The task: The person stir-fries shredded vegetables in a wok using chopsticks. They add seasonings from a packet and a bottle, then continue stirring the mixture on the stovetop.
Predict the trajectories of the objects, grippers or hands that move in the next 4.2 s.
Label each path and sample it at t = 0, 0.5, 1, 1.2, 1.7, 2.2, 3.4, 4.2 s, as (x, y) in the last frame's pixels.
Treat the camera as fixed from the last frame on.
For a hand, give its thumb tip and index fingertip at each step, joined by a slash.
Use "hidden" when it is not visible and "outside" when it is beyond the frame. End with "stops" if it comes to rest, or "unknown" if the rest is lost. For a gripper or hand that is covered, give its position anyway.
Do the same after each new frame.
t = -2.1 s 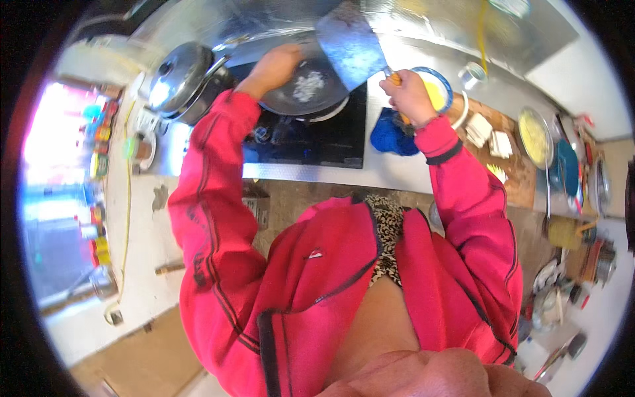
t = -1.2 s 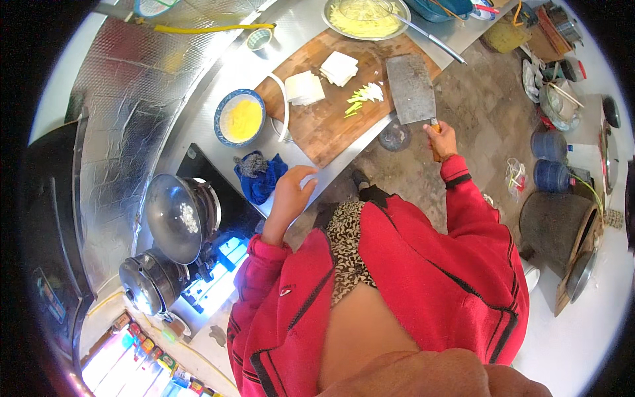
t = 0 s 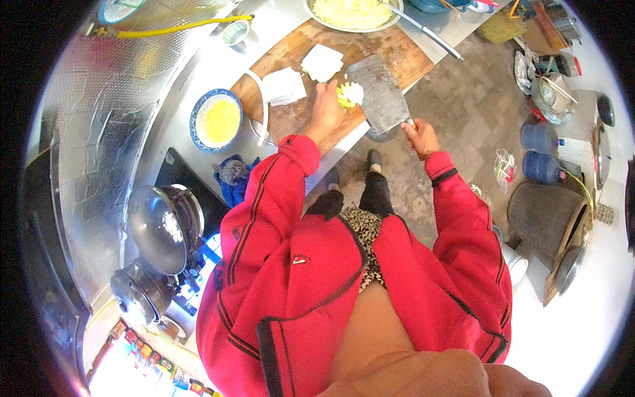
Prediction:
cleaver with wooden handle: (380, 95) (368, 105) (367, 80) (362, 79) (363, 78) (363, 78) hidden hidden
chopped scallion pieces: (349, 94) (359, 92) (355, 62) (353, 59) (354, 59) (354, 59) hidden hidden
pair of long wooden chopsticks: (449, 6) (449, 6) (449, 6) (449, 6) (449, 6) outside (162, 254) (150, 249)
left hand: (339, 107)/(335, 83) (345, 97)/(344, 82) (363, 93)/(357, 77) (363, 95)/(355, 80) (361, 115)/(355, 100) (353, 156)/(343, 146) (272, 279)/(265, 275) (268, 277)/(261, 275)
right hand: (401, 125)/(406, 132) (388, 134)/(393, 139) (374, 119)/(377, 118) (365, 122)/(371, 123) (455, 8)/outside outside (163, 240)/(161, 236) (143, 240)/(144, 230)

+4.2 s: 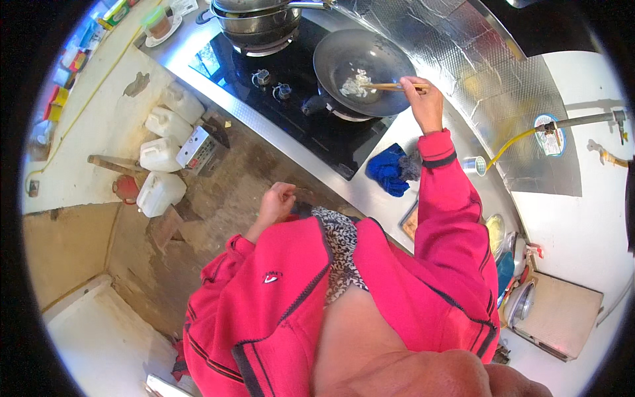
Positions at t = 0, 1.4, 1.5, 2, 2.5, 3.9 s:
pair of long wooden chopsticks: (393, 86) (378, 106) (386, 100) (376, 91) (411, 97) (410, 87)
left hand: (292, 198)/(293, 189) (293, 205)/(293, 196) (293, 205)/(293, 196) (292, 207)/(291, 197) (294, 207)/(294, 198) (319, 115)/(307, 120)
right hand: (402, 81)/(403, 82) (393, 104)/(387, 100) (394, 99)/(391, 95) (387, 95)/(385, 90) (429, 94)/(425, 92) (419, 87)/(417, 86)

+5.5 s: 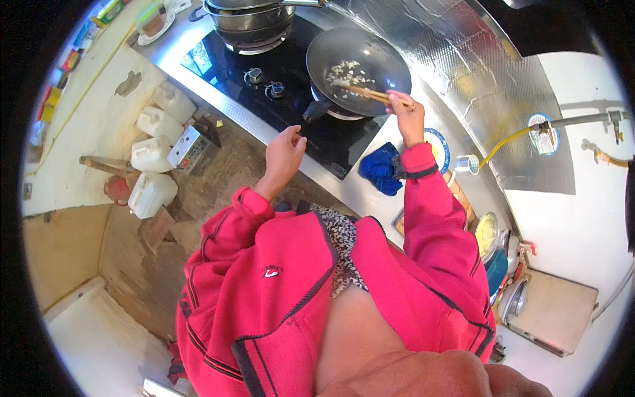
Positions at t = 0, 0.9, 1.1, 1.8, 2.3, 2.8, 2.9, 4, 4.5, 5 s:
pair of long wooden chopsticks: (377, 95) (421, 155) (447, 219) (467, 302) (453, 298) (450, 297) (456, 290) (447, 292) (445, 295) (449, 301)
long-handled wire skimmer: hidden (487, 272) (487, 272) (480, 263) (480, 265) (477, 263) (477, 262) (475, 261) (477, 265) (482, 271)
shredded potato strips: (485, 235) (485, 235) (485, 235) (485, 235) (486, 237) (486, 235) (486, 235) (489, 238) (495, 243) (501, 248)
left hand: (303, 138)/(297, 127) (363, 209)/(366, 202) (399, 222)/(401, 215) (461, 222)/(461, 217) (463, 228)/(465, 220) (463, 224)/(467, 216) (463, 220)/(468, 213) (473, 220)/(478, 216) (473, 218)/(476, 214) (467, 233)/(472, 228)
right hand: (394, 95)/(390, 93) (404, 176)/(412, 171) (480, 245)/(480, 242) (463, 277)/(474, 270) (466, 276)/(467, 270) (466, 276)/(464, 269) (462, 274)/(466, 269) (460, 276)/(461, 267) (459, 280)/(461, 271) (465, 285)/(468, 277)

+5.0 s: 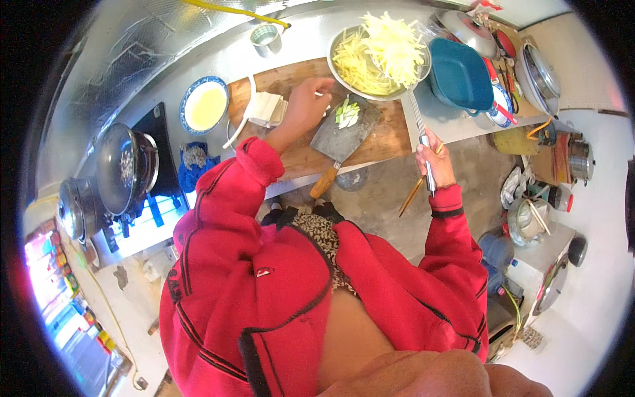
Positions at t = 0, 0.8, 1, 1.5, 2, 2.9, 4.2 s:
pair of long wooden chopsticks: (419, 186) (421, 192) (419, 190) (390, 169) (183, 162) (158, 160) (494, 153)
long-handled wire skimmer: (414, 104) (414, 103) (412, 102) (312, 66) (107, 180) (89, 178) (433, 80)
shredded potato strips: (391, 50) (383, 49) (380, 52) (223, 39) (94, 174) (104, 203) (378, 67)
left hand: (327, 96)/(330, 82) (286, 162)/(286, 148) (276, 166)/(277, 153) (235, 192)/(236, 181) (200, 225)/(198, 216) (195, 203)/(195, 192) (348, 79)/(351, 74)
right hand: (418, 145)/(420, 124) (428, 145)/(430, 123) (426, 142)/(429, 123) (369, 108)/(370, 77) (148, 158)/(146, 140) (151, 169)/(138, 145) (453, 129)/(448, 105)

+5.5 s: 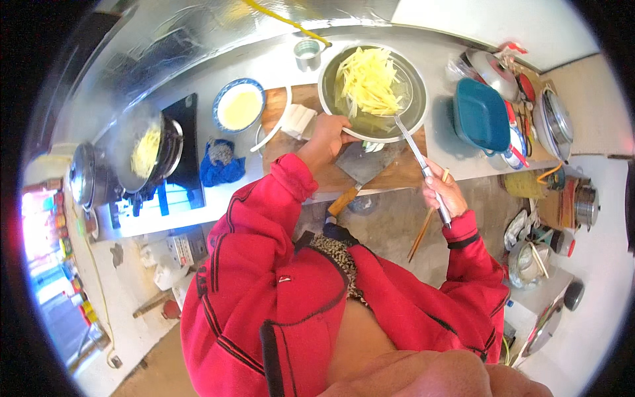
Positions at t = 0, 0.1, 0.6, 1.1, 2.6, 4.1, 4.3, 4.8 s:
pair of long wooden chopsticks: (426, 220) (425, 224) (370, 256) (240, 282) (157, 178) (206, 177) (153, 151) (140, 159)
stainless steel bowl: (372, 92) (356, 94) (218, 177) (139, 258) (135, 257) (153, 227) stops
long-handled wire skimmer: (404, 130) (394, 132) (300, 175) (181, 232) (137, 180) (177, 215) (193, 209) (190, 210)
shredded potato strips: (369, 81) (350, 86) (208, 173) (132, 239) (138, 156) stops
left hand: (348, 121)/(349, 113) (335, 126)/(336, 115) (242, 195)/(243, 177) (175, 259)/(176, 244) (171, 279)/(171, 270) (180, 250)/(181, 244) stops
right hand: (427, 178)/(419, 159) (423, 181)/(415, 160) (350, 225)/(339, 195) (213, 261)/(210, 237) (160, 186)/(145, 177) (196, 212)/(199, 197) (146, 157)/(156, 154) (139, 160)/(140, 156)

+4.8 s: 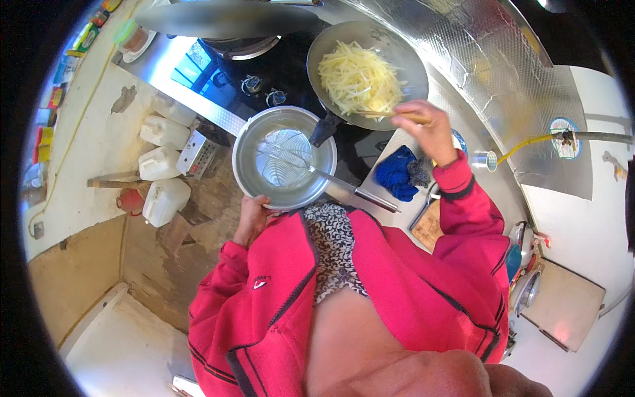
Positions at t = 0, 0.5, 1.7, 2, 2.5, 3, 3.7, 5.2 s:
pair of long wooden chopsticks: (397, 116) (400, 99) (445, 97) (423, 92) (412, 83) (407, 67) (427, 100) (379, 127)
stainless steel bowl: (285, 158) (286, 157) (285, 159) (286, 157) (286, 159) (285, 158) (285, 158) (256, 168)
long-handled wire skimmer: (319, 173) (322, 173) (321, 172) (322, 173) (322, 172) (321, 173) (321, 173) (275, 143)
left hand: (267, 198)/(268, 188) (267, 198)/(269, 187) (268, 200)/(270, 187) (268, 199)/(268, 186) (268, 200)/(270, 189) (268, 199)/(270, 189) (267, 199)/(269, 188) (244, 211)/(243, 197)
right hand: (399, 117)/(397, 111) (396, 102)/(393, 94) (458, 93)/(452, 90) (431, 87)/(426, 83) (427, 81)/(424, 76) (416, 62)/(410, 61) (428, 102)/(425, 96) (334, 182)/(326, 156)

